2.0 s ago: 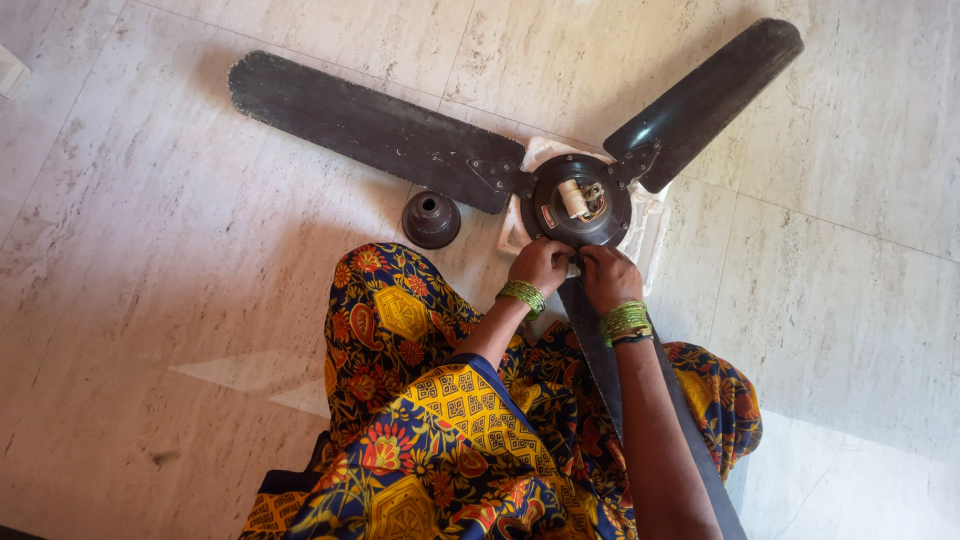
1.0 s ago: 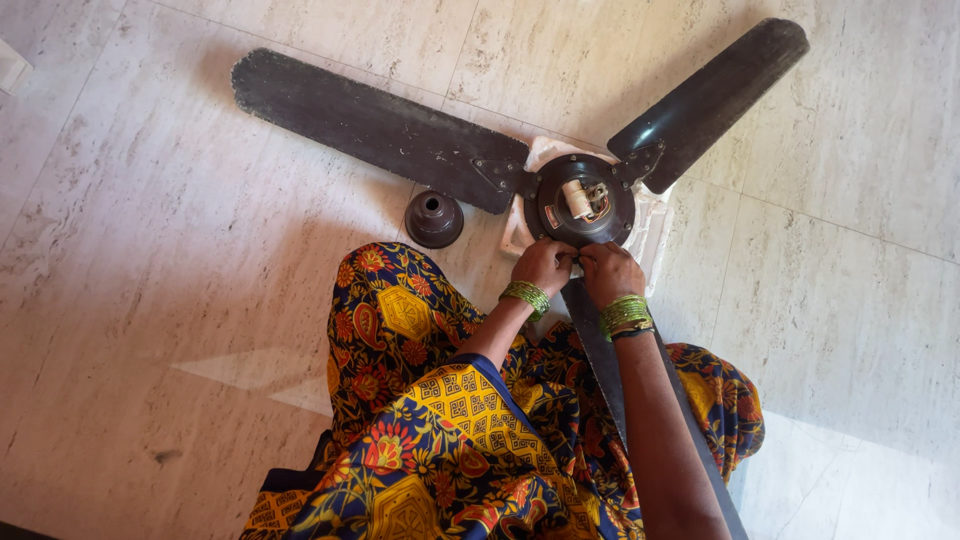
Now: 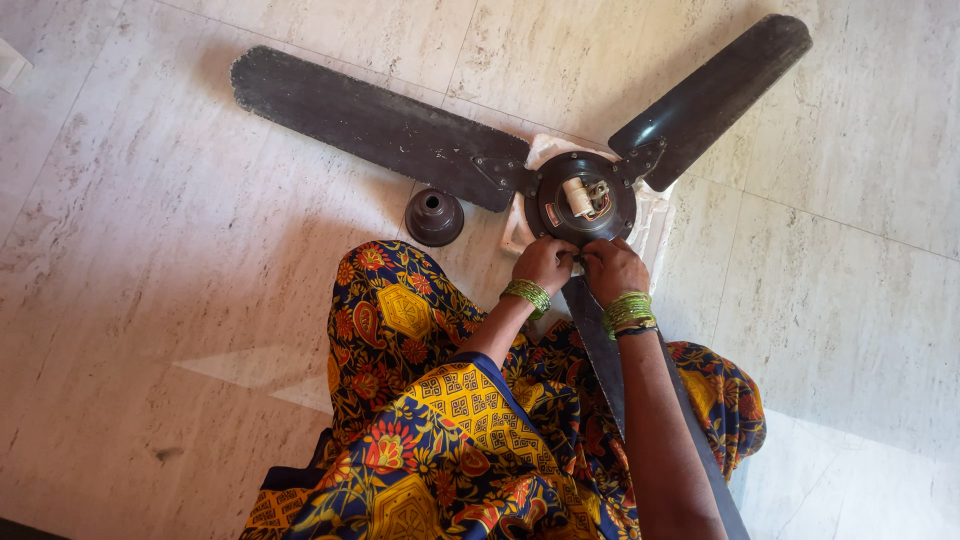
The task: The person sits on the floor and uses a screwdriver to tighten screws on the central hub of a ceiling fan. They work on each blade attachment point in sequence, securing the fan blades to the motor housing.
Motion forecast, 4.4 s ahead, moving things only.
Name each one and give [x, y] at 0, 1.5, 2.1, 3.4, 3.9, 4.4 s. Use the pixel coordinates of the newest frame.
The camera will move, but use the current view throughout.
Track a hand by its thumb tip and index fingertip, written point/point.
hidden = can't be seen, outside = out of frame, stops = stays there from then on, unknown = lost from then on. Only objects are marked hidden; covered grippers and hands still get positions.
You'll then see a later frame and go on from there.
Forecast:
left hand: [568, 254]/[574, 252] [581, 280]/[573, 282] stops
right hand: [588, 255]/[588, 248] [588, 252]/[587, 250] [586, 252]/[590, 249] [583, 250]/[580, 247] [587, 235]/[595, 251] [586, 252]/[583, 248]

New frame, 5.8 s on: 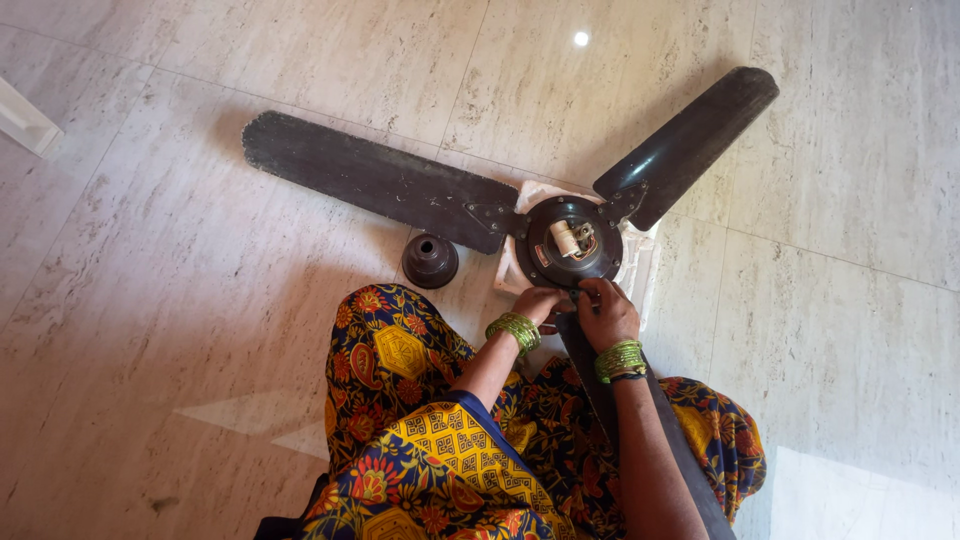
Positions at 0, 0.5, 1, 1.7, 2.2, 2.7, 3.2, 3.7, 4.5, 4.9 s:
left hand: [562, 290]/[571, 296] [558, 291]/[567, 297] [550, 301]/[558, 294] [554, 320]/[562, 290] [551, 315]/[558, 285] [554, 318]/[569, 294] [557, 318]/[566, 294] [553, 316]/[567, 293] [560, 323]/[580, 299] [551, 319]/[583, 300]
right hand: [583, 294]/[584, 285] [572, 318]/[573, 312] [554, 332]/[566, 321] [556, 333]/[565, 319] [558, 330]/[565, 325] [558, 330]/[566, 327] [557, 332]/[565, 325] [559, 332]/[566, 327] [559, 341]/[567, 329] [595, 294]/[600, 285]

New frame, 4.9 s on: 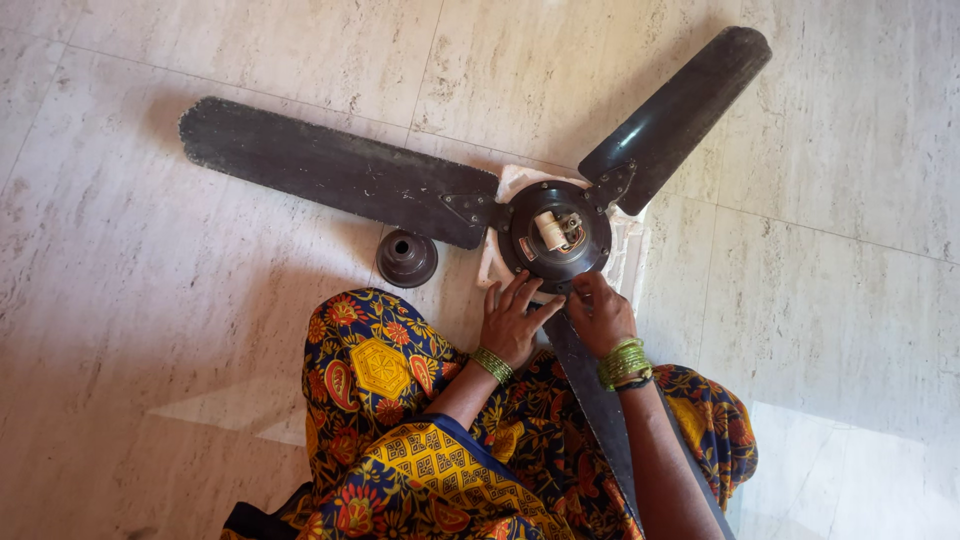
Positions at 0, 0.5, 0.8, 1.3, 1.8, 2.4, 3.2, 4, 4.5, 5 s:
left hand: [529, 317]/[561, 297] [530, 314]/[563, 298] [531, 315]/[563, 296] [531, 318]/[563, 298] [531, 318]/[561, 298] [531, 318]/[565, 297] [531, 313]/[566, 295] [531, 316]/[562, 297] [538, 314]/[545, 295] [553, 319]/[545, 334]
right hand: [572, 293]/[578, 282] [570, 285]/[568, 279] [565, 285]/[567, 282] [563, 281]/[569, 278] [558, 278]/[572, 285] [567, 283]/[563, 279] [576, 273]/[578, 270] [564, 283]/[561, 283] stops

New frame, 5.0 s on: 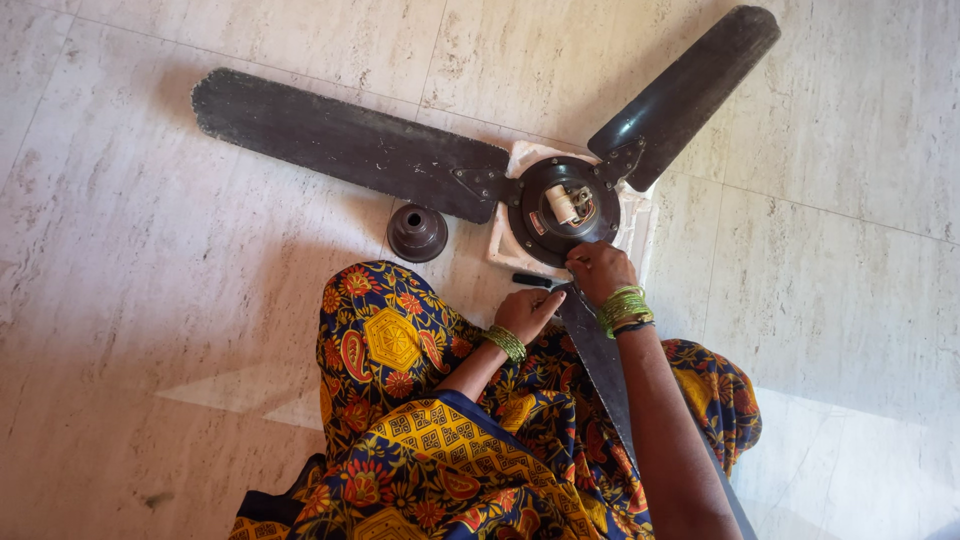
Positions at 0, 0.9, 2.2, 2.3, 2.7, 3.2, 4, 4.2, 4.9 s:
dark brown three-blade ceiling fan: [564, 208] [564, 208] [553, 209] [553, 210] [548, 205] [554, 204] [556, 202] [558, 200] [543, 202]
left hand: [560, 295]/[552, 310] [527, 265]/[520, 271] [518, 284]/[491, 258] [520, 290]/[491, 261] [510, 271]/[484, 251] [516, 269]/[491, 249] [530, 271]/[511, 241] [533, 268]/[518, 242] [532, 275]/[531, 265]
right hand: [572, 264]/[573, 259] [577, 262]/[579, 248] [605, 340]/[631, 265] [608, 340]/[628, 269] [619, 332]/[626, 262] [614, 334]/[625, 261] [600, 334]/[620, 263] [595, 330]/[619, 259] [577, 259]/[582, 252]

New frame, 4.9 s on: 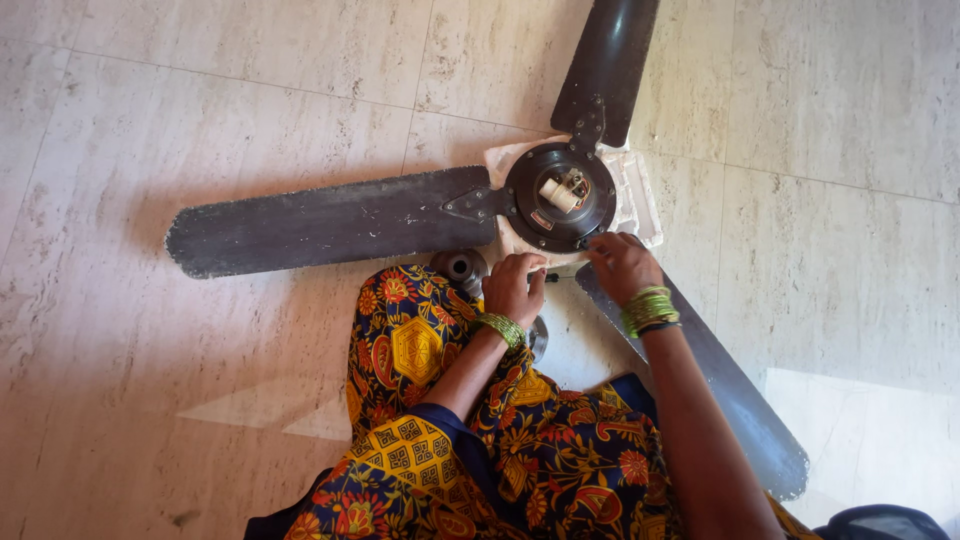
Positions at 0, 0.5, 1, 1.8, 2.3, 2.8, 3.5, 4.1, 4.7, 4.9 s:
left hand: [542, 273]/[541, 262] [579, 283]/[568, 285] [585, 280]/[587, 285] stops
right hand: [588, 253]/[594, 245] [592, 244]/[594, 237] [597, 247]/[591, 236] [586, 239]/[585, 230] [575, 243]/[578, 236] [580, 238]/[586, 235] [571, 240]/[575, 237] [563, 241]/[579, 245] [568, 240]/[578, 239] [572, 239]/[575, 235]

